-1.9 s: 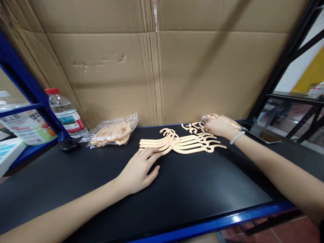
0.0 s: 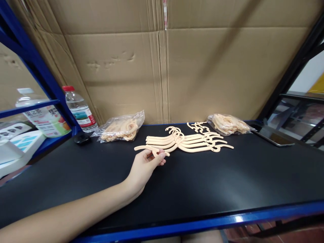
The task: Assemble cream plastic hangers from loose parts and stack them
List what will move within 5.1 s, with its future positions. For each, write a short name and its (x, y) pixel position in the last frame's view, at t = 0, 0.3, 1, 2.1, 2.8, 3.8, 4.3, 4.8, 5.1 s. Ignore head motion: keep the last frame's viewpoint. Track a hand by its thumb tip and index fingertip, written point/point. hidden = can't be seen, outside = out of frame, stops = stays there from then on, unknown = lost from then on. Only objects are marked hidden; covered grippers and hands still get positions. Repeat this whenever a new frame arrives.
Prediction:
cream plastic hanger body: (178, 145) (178, 145) (178, 145) (195, 136) (201, 139) (197, 146) (197, 146) (197, 138) (197, 138)
cream hanger end piece: (153, 151) (154, 150) (141, 143) (144, 144) (150, 142) (150, 142) (146, 145) (145, 145) (146, 148)
left hand: (168, 153)/(164, 155) (168, 153)/(164, 156) (158, 145)/(154, 146) (159, 145)/(157, 148) (161, 147)/(158, 150) (163, 149)/(157, 151) (163, 148)/(155, 150) (162, 145)/(154, 150) (162, 147)/(159, 151)

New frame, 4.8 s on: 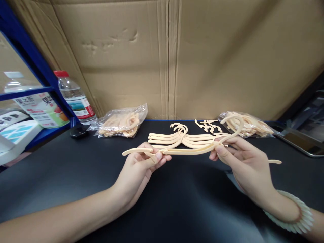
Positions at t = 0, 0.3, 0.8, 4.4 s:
cream plastic hanger body: (215, 144) (215, 143) (200, 157) (188, 148)
cream hanger end piece: (145, 151) (147, 152) (139, 166) (139, 149)
left hand: (168, 153)/(157, 157) (168, 153)/(163, 157) (169, 176)/(180, 176) (175, 172)/(181, 159)
right hand: (217, 146)/(217, 145) (215, 145)/(219, 144) (200, 157)/(206, 157) unknown

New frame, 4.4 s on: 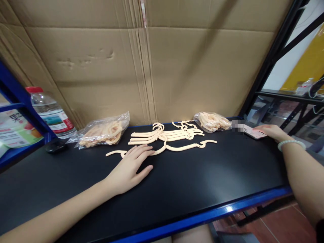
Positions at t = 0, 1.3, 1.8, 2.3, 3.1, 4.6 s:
cream plastic hanger body: (159, 138) (159, 138) (159, 138) (159, 138) (159, 138) (178, 128)
cream hanger end piece: hidden hidden hidden (188, 122) (139, 150) (117, 143)
left hand: (150, 166)/(156, 155) (150, 166)/(156, 156) (149, 168)/(155, 157) (147, 169)/(153, 158) (149, 157)/(147, 158) (132, 147)/(130, 149)

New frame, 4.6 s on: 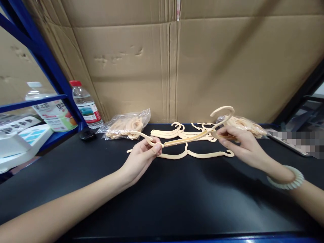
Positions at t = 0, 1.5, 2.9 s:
cream plastic hanger body: (213, 130) (211, 138) (200, 125)
cream hanger end piece: (148, 139) (155, 139) (144, 133)
left hand: (163, 145)/(160, 147) (167, 150)/(161, 152) (166, 151)/(158, 155)
right hand: (220, 139)/(218, 140) (220, 141)/(214, 140) (215, 142)/(208, 139)

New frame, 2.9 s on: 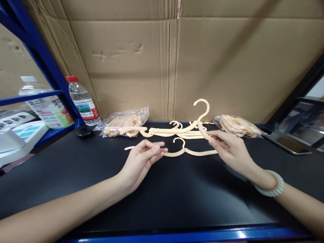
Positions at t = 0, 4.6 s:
cream plastic hanger body: (197, 123) (185, 146)
cream hanger end piece: (142, 130) (146, 146)
right hand: (211, 140)/(205, 137) (205, 117)/(206, 118)

